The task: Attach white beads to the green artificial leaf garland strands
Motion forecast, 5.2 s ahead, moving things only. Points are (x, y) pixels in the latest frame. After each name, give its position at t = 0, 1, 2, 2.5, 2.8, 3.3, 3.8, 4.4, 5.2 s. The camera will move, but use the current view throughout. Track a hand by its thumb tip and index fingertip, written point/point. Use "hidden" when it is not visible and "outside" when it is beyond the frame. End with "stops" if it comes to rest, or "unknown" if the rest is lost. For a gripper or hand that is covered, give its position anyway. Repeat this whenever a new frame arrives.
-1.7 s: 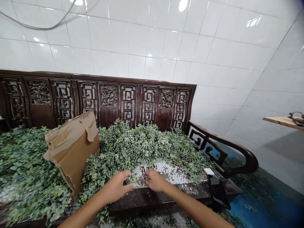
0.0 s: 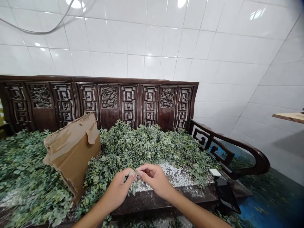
green artificial leaf sprig: (133, 181) (133, 179) (133, 176) (131, 173) (131, 172) (132, 173) (134, 173) (134, 175) (132, 176)
small white bead: (137, 172) (135, 172) (133, 166) hidden hidden hidden hidden hidden hidden
left hand: (136, 172)/(134, 184) (136, 171)/(130, 182) (135, 167)/(135, 176) (133, 172)/(133, 170) (133, 173)/(135, 170) (132, 171)/(134, 168) (133, 175)/(130, 173) (136, 171)/(138, 179) (133, 169)/(134, 171)
right hand: (138, 173)/(136, 172) (136, 173)/(133, 172) (135, 167)/(132, 167) (142, 174)/(139, 173) (151, 189)/(145, 187) (148, 181)/(147, 182) (140, 164)/(138, 166) (140, 167)/(134, 165) (137, 170)/(132, 167)

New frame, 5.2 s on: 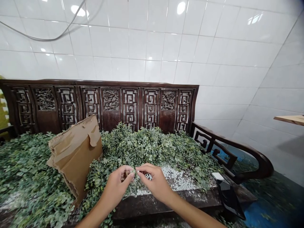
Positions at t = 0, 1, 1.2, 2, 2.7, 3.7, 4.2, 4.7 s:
green artificial leaf sprig: (134, 179) (132, 182) (132, 184) (134, 189) (128, 180) (128, 179) (128, 176) (131, 180)
small white bead: hidden hidden hidden hidden hidden hidden (141, 168) (137, 173)
left hand: (135, 172)/(135, 173) (135, 174)/(135, 183) (135, 174)/(135, 183) (136, 175)/(136, 185) (130, 165)/(127, 171) (136, 176)/(133, 177) (134, 172)/(132, 175) (137, 177)/(134, 186)
right hand: (138, 172)/(133, 170) (137, 176)/(134, 173) (137, 176)/(134, 173) (137, 179)/(136, 176) (147, 188)/(145, 182) (152, 181)/(146, 178) (141, 170)/(140, 170) (137, 173)/(137, 176)

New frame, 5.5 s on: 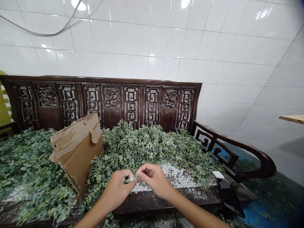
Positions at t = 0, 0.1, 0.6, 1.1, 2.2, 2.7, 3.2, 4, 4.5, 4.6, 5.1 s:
green artificial leaf sprig: (131, 180) (131, 180) (131, 180) (131, 180) (115, 192) hidden hidden hidden hidden hidden hidden
green artificial leaf sprig: hidden hidden hidden hidden hidden hidden hidden hidden (121, 163) (119, 161) (132, 177)
left hand: (136, 178)/(130, 186) (136, 178)/(130, 186) (136, 180)/(131, 186) (137, 180)/(131, 186) (109, 201)/(117, 190) (122, 173)/(121, 177) (119, 152)/(119, 156) (128, 158)/(126, 161) (117, 160)/(121, 156) (115, 158)/(120, 155) (137, 179)/(137, 181)
right hand: (136, 173)/(136, 176) (136, 173)/(137, 176) (137, 175)/(136, 179) (137, 177)/(135, 181) (166, 179)/(161, 175) (162, 172)/(161, 173) unknown

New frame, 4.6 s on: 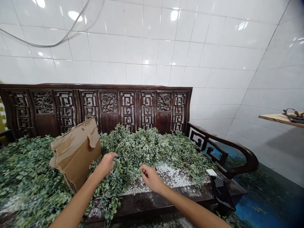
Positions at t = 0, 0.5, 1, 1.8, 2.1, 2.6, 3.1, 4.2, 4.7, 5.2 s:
green artificial leaf sprig: (117, 164) (130, 178) (131, 178) (131, 184) (131, 183) (132, 183) (133, 185) (133, 181) (128, 174) (128, 168)
small white bead: hidden hidden (135, 169) (133, 170) (132, 167) (132, 167) (132, 167) (132, 166) (130, 160) (131, 160)
left hand: (113, 162)/(118, 158) (134, 180)/(135, 181) (134, 172)/(134, 173) (132, 168)/(130, 180) (131, 168)/(130, 179) (131, 169)/(131, 180) (133, 170)/(132, 180) (134, 168)/(134, 175) (130, 160)/(129, 170) (135, 165)/(134, 169)
right hand: (144, 175)/(139, 173) (137, 177)/(133, 178) (136, 172)/(134, 171) (135, 173)/(132, 171) (135, 172)/(129, 168) (135, 172)/(129, 169) (134, 172)/(130, 169) (135, 170)/(131, 166) (152, 186)/(149, 185) unknown

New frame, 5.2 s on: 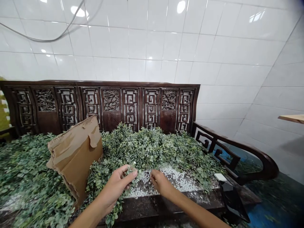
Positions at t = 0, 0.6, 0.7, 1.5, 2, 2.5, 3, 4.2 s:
green artificial leaf sprig: (130, 172) (131, 173) (131, 172) (133, 176) (132, 177) (133, 176) (133, 175) (133, 180)
small white bead: (134, 163) (135, 164) (134, 162) (139, 166) (138, 168) (138, 167) (136, 165) (138, 168)
small white bead: hidden (143, 170) (142, 170) (137, 173) (137, 174) (138, 174) (138, 173) (138, 178)
left hand: (138, 169)/(137, 172) (139, 172)/(137, 177) (138, 170)/(138, 175) (140, 173)/(136, 183) (140, 176)/(135, 186) (140, 176)/(136, 184) (139, 174)/(137, 182) (139, 176)/(133, 186)

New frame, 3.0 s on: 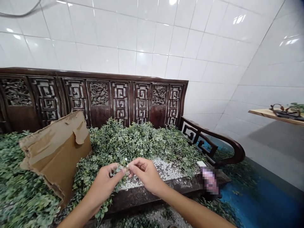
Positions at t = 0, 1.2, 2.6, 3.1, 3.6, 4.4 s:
green artificial leaf sprig: (122, 168) (123, 173) (122, 174) (115, 165) (123, 170) (120, 168)
small white bead: (126, 159) (127, 162) (127, 162) (117, 154) (128, 165) (123, 157)
left hand: (129, 167)/(126, 175) (128, 169)/(123, 179) (128, 169)/(122, 179) (121, 162)/(118, 162) (127, 174)/(125, 168) (128, 164)/(127, 168)
right hand: (129, 166)/(128, 168) (130, 171)/(126, 174) (127, 171)/(125, 175) (139, 163)/(137, 166) (145, 183)/(142, 184) (131, 164)/(130, 163)

